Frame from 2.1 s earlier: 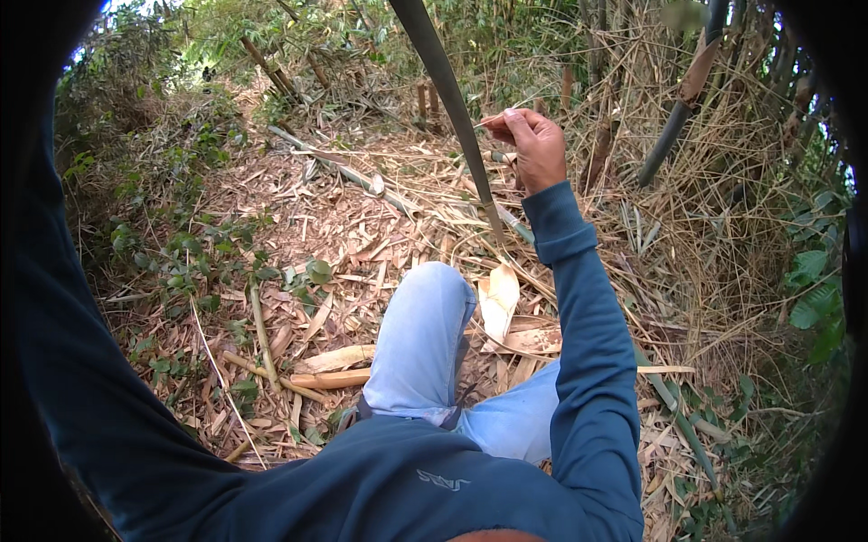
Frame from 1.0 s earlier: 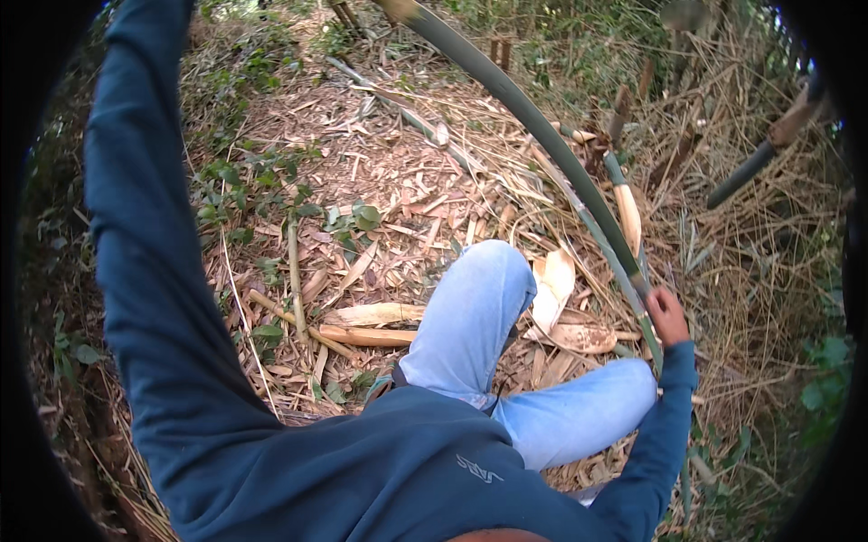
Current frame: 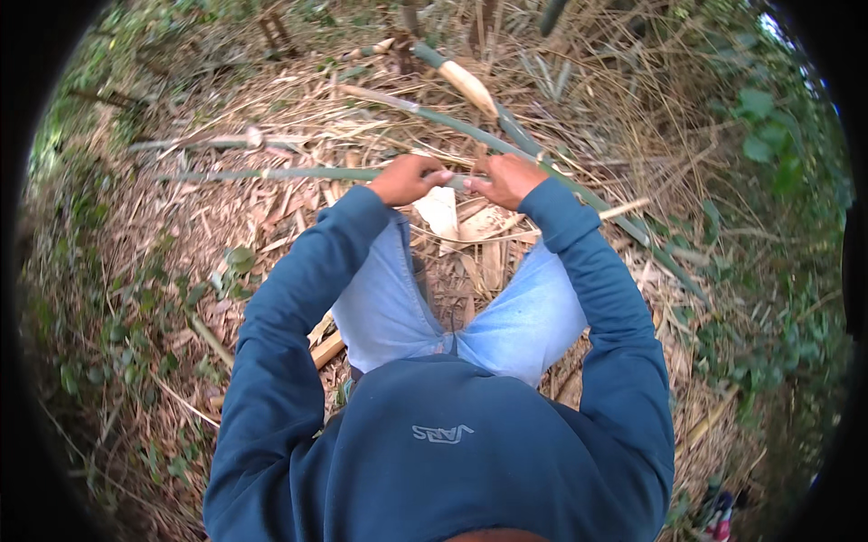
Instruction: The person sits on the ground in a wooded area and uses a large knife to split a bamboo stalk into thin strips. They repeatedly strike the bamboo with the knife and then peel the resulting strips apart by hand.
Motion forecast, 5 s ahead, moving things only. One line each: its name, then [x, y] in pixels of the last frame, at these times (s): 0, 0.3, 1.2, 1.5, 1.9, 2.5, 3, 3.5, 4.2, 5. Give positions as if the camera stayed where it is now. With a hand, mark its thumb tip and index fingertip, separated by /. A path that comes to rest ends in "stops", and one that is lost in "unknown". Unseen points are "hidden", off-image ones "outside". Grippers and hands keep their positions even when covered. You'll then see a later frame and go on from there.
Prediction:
long green bamboo strip: [319, 173] [366, 166] [486, 216] [542, 208] [552, 197] [631, 205] [532, 184] [457, 174] [583, 173] [626, 199]
large knife with wooden handle: [605, 344] [605, 344] [605, 344] [605, 344] [605, 344] [605, 344] [605, 344] [602, 355] [781, 289] [712, 245]
left hand: [450, 173]/[441, 177] [455, 168]/[443, 173] [633, 252]/[625, 244] [637, 232]/[638, 218] [630, 223]/[639, 208] [658, 185]/[650, 162] [591, 165]/[577, 167] [605, 240]/[601, 243] [684, 193]/[675, 198] [683, 220]/[672, 219]
right hand: [475, 179]/[484, 172] [655, 165]/[638, 159] [649, 235]/[637, 240] [652, 233]/[644, 238] [654, 220]/[644, 220] [570, 222]/[572, 229] [650, 342]/[653, 348] [573, 369]/[588, 374] [771, 284]/[757, 275] [696, 263]/[676, 258]

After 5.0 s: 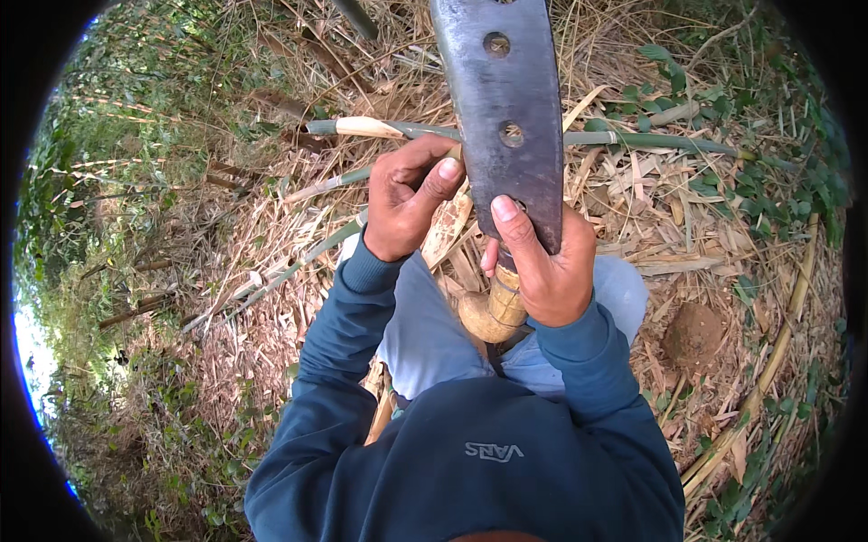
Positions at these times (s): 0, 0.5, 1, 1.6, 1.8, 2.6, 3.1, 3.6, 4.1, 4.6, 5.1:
long green bamboo strip: [332, 240] [327, 234] [327, 234] [333, 230] [333, 232] [474, 153] [467, 159] [464, 157] [335, 254] stops
left hand: [456, 162]/[469, 160] [447, 156]/[460, 154] [444, 155]/[459, 155] [452, 158]/[462, 172] [455, 159]/[462, 172] [473, 159]/[476, 174] [469, 166]/[468, 182] [469, 168]/[467, 180] [466, 161]/[463, 183] [460, 160]/[457, 185] [459, 165]/[456, 189]
right hand: [504, 202]/[488, 211] [500, 198]/[484, 207] [499, 193]/[482, 208] [503, 190]/[488, 194] [505, 187]/[486, 185] [529, 175]/[505, 181] [512, 183]/[492, 189] [507, 184]/[489, 189] [509, 177]/[492, 186] [493, 183]/[481, 192] [494, 184]/[480, 193]

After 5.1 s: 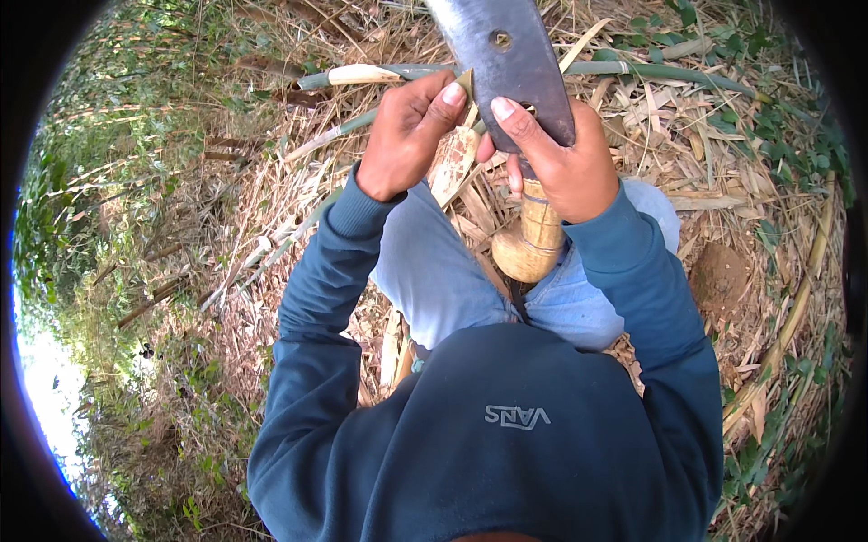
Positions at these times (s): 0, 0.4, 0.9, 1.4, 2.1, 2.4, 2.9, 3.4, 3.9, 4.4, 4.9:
long green bamboo strip: [325, 206] [317, 216] [325, 205] [323, 206] [320, 206] [322, 203] [315, 201] [404, 68] [418, 73] [233, 259] [217, 290]
large knife with wooden handle: [513, 76] [516, 83] [508, 78] [503, 75] [487, 80] [480, 85] [519, 47] [669, 120] [643, 197] [626, 211] [626, 211]
left hand: [459, 90]/[458, 120] [456, 86]/[456, 116] [459, 88]/[457, 114] [461, 94]/[464, 109] [440, 113]/[436, 135] [441, 112]/[435, 134] [418, 90]/[417, 125] [417, 78]/[417, 85] [440, 83]/[433, 89] [359, 166]/[369, 156] [340, 193]/[297, 177]
right hand: [503, 105]/[487, 119] [494, 113]/[477, 122] [495, 108]/[482, 120] [497, 105]/[484, 117] [479, 118]/[468, 127] [472, 130]/[464, 133] [510, 81]/[503, 87] [672, 151]/[680, 156] [642, 225]/[657, 220] [326, 117]/[337, 140] [322, 167]/[338, 197]

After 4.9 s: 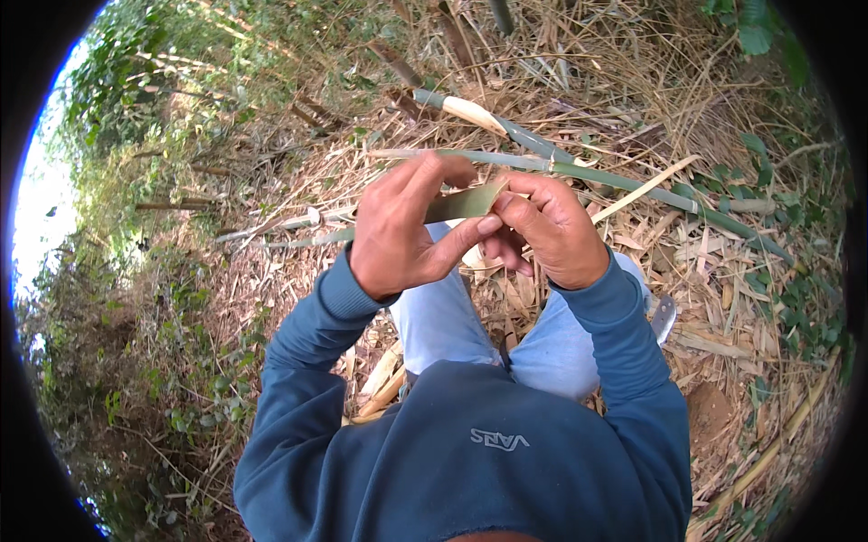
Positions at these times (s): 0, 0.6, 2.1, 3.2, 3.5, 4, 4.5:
long green bamboo strip: [342, 236] [342, 268] [449, 215] [614, 388] [603, 388] [577, 350] [628, 232]
left hand: [495, 222]/[467, 190] [347, 284]/[345, 271] outside [581, 191]/[518, 187] [527, 123]/[511, 151] [311, 62]/[277, 98] [782, 49]/[766, 76]
right hand: [499, 197]/[491, 224] [424, 303]/[438, 322] [603, 186]/[562, 142] [662, 389]/[628, 417] [653, 387]/[622, 418] [661, 418]/[635, 438] [762, 220]/[734, 229]

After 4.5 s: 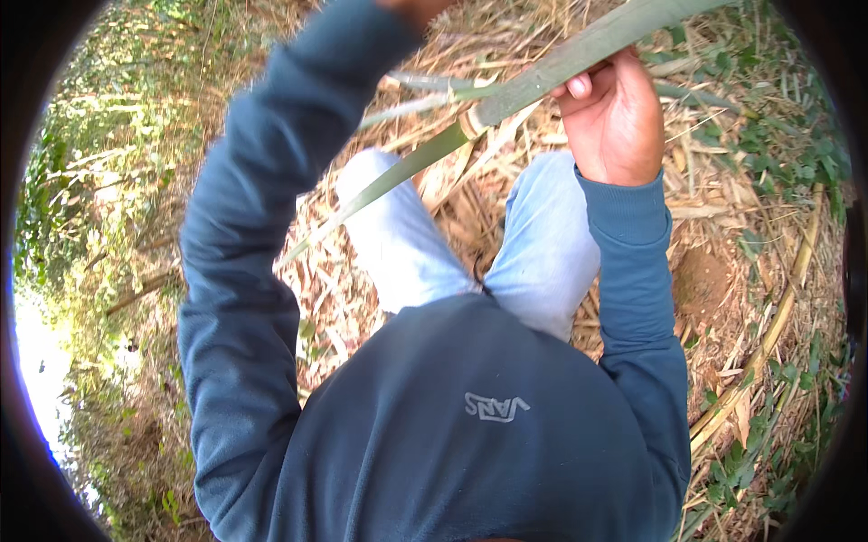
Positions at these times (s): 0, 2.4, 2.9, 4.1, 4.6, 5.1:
long green bamboo strip: [472, 122] [283, 134] [508, 83] [572, 297] [533, 287] [450, 136]
right hand: [632, 31]/[599, 55] [357, 7]/[352, 23] [680, 50]/[650, 24] [648, 303]/[612, 331] [659, 311]/[624, 339] [695, 148]/[644, 149]

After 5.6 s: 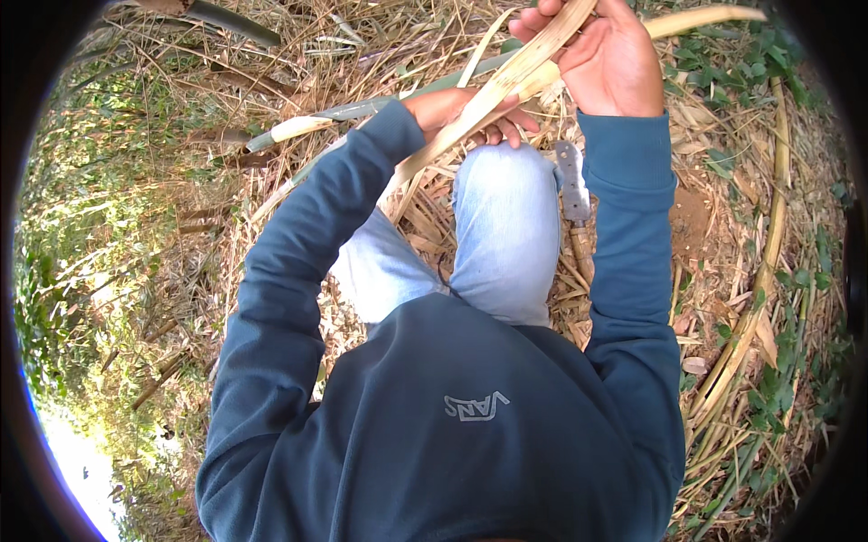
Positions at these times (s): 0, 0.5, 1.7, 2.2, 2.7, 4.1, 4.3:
long green bamboo strip: [481, 108] [442, 63] [413, 293] [490, 190] [599, 184] [401, 271] [410, 257]
left hand: [511, 101]/[522, 130] outside/[511, 6] [527, 8]/[535, 29] [492, 96]/[528, 116] [600, 200]/[613, 192] outside/[391, 14] outside
right hand: outside [631, 45]/[545, 14] [760, 379]/[721, 395] [741, 46]/[681, 33] unknown

